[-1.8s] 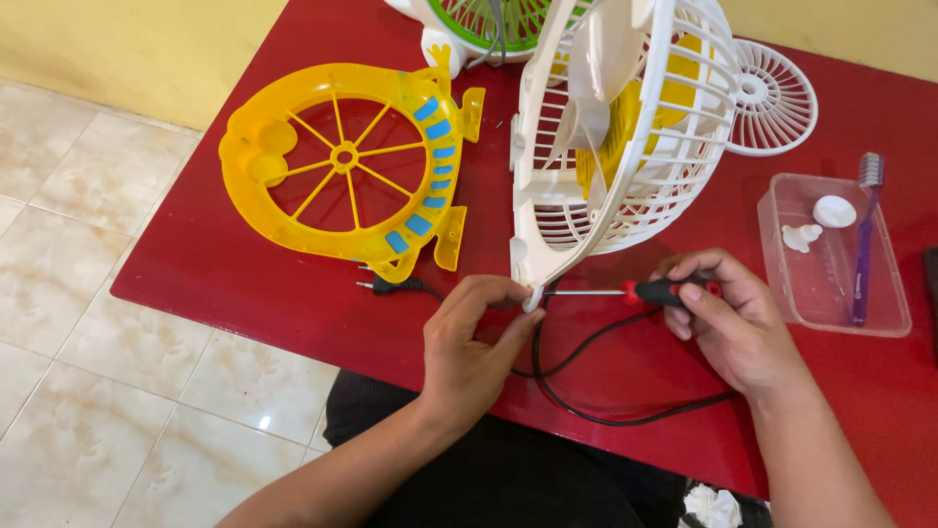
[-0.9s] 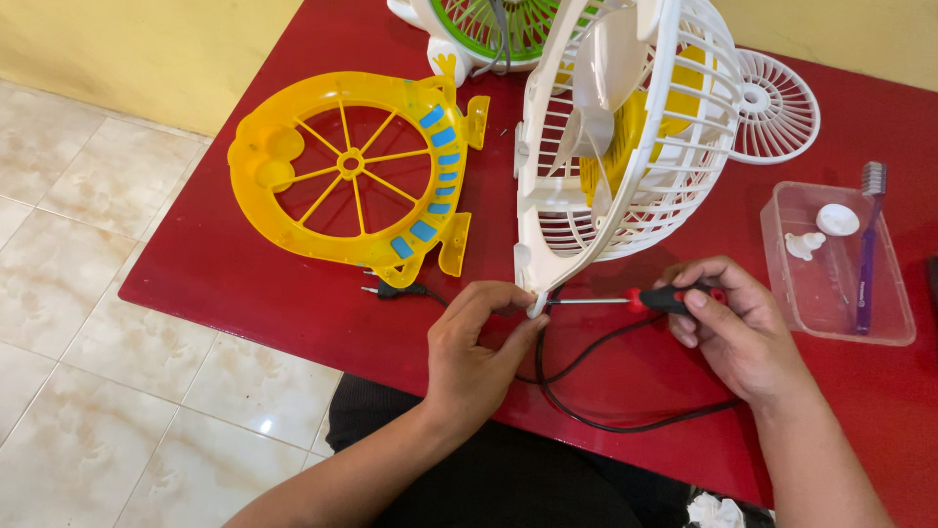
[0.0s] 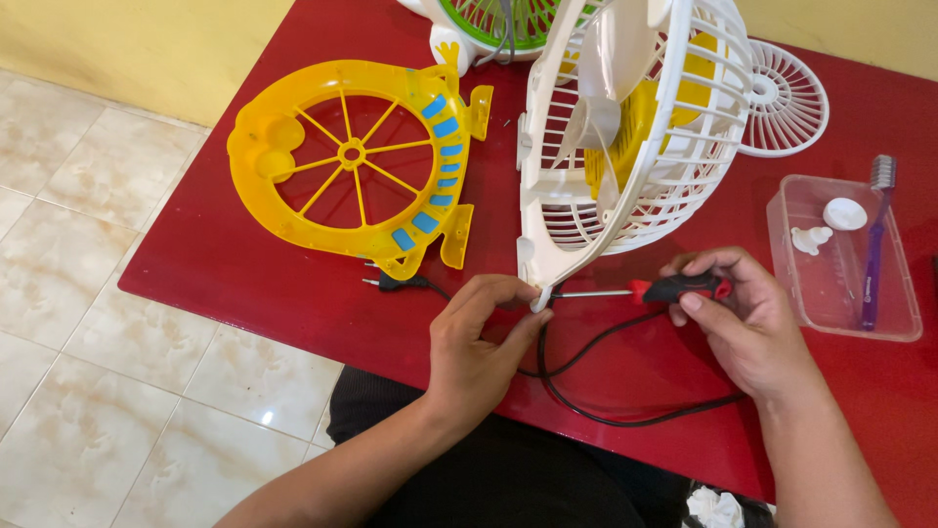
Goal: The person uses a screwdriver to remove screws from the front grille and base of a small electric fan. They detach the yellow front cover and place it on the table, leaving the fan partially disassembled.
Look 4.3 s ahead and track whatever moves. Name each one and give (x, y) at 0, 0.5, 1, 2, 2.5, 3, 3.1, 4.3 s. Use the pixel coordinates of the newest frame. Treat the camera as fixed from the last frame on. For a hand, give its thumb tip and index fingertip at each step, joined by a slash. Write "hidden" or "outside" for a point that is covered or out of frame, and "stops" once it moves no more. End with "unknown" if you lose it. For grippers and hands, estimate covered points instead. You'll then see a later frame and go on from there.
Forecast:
right hand: (689, 294)/(694, 272) (690, 299)/(697, 266) (711, 290)/(692, 273) (688, 282)/(681, 262) (693, 276)/(684, 269) (697, 291)/(716, 260) (700, 292)/(718, 259) (712, 270)/(709, 267)

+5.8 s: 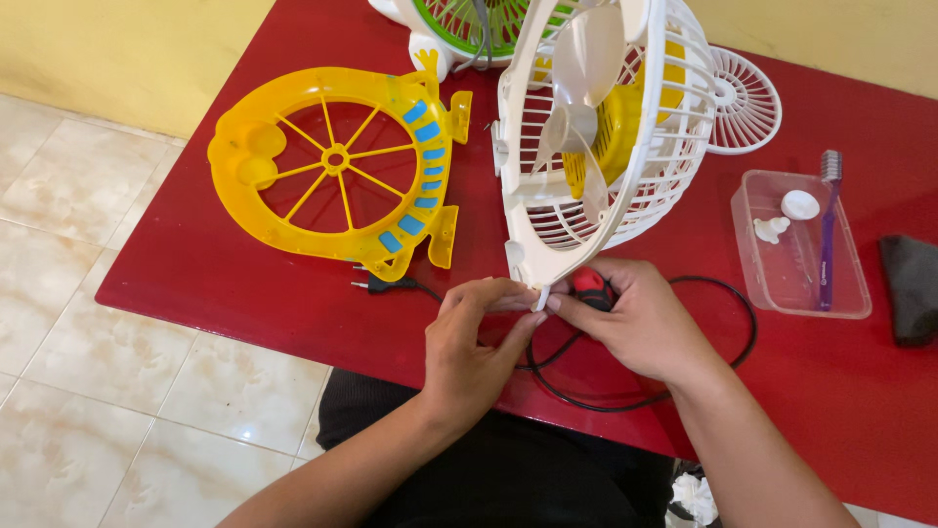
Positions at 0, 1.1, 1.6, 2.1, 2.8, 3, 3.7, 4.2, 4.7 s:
red and black screwdriver: (589, 286) (739, 258) (829, 243) (782, 275) (823, 235) (844, 220) (781, 254) (773, 251) (785, 247)
white fan with yellow motor: (601, 129) (602, 135) (600, 139) (611, 136) (632, 144) (638, 143) (628, 144) (627, 141) (641, 127)
left hand: (538, 320)/(519, 292) (548, 325)/(540, 285) (587, 339)/(580, 305) (611, 335)/(630, 286) (455, 144)/(464, 145) (461, 148)/(459, 178) (455, 142)/(455, 171) (457, 143)/(457, 170) (469, 157)/(468, 170)
right hand: (553, 302)/(547, 293) (704, 268)/(715, 256) (786, 238)/(807, 230) (727, 230)/(763, 210) (772, 210)/(804, 203) (775, 200)/(803, 192) (725, 264)/(731, 235) (719, 261)/(725, 235) (729, 252)/(734, 239)

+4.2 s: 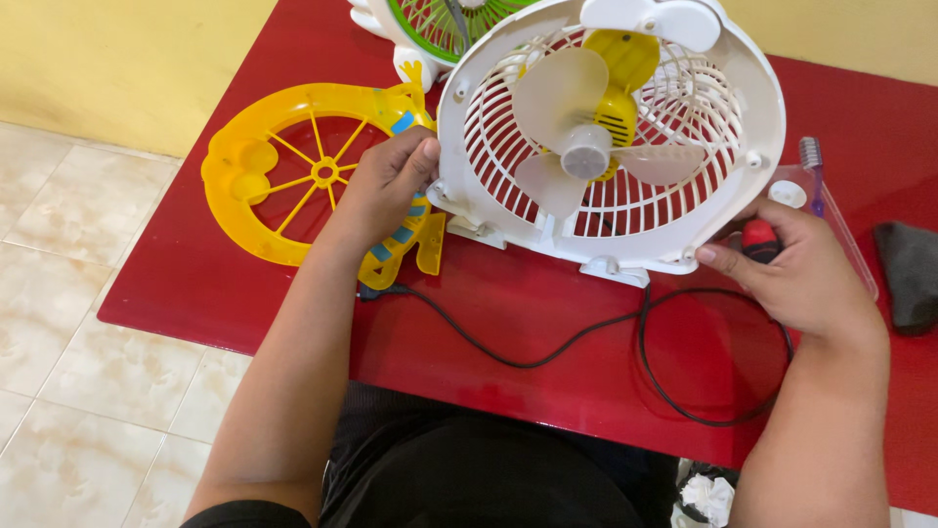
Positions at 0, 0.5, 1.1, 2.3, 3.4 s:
red and black screwdriver: (758, 241) (770, 236) (771, 228) (744, 275) (729, 241)
white fan with yellow motor: (607, 135) (619, 120) (633, 141) (618, 145) (610, 134)
left hand: (435, 143)/(438, 170) (448, 156)/(449, 170) (460, 203)/(460, 205) (477, 132)/(484, 111) (430, 158)/(449, 99)
right hand: (705, 252)/(710, 226) (714, 244)/(719, 230) (721, 231)/(730, 204) (695, 311)/(690, 255) (684, 239)/(734, 142)

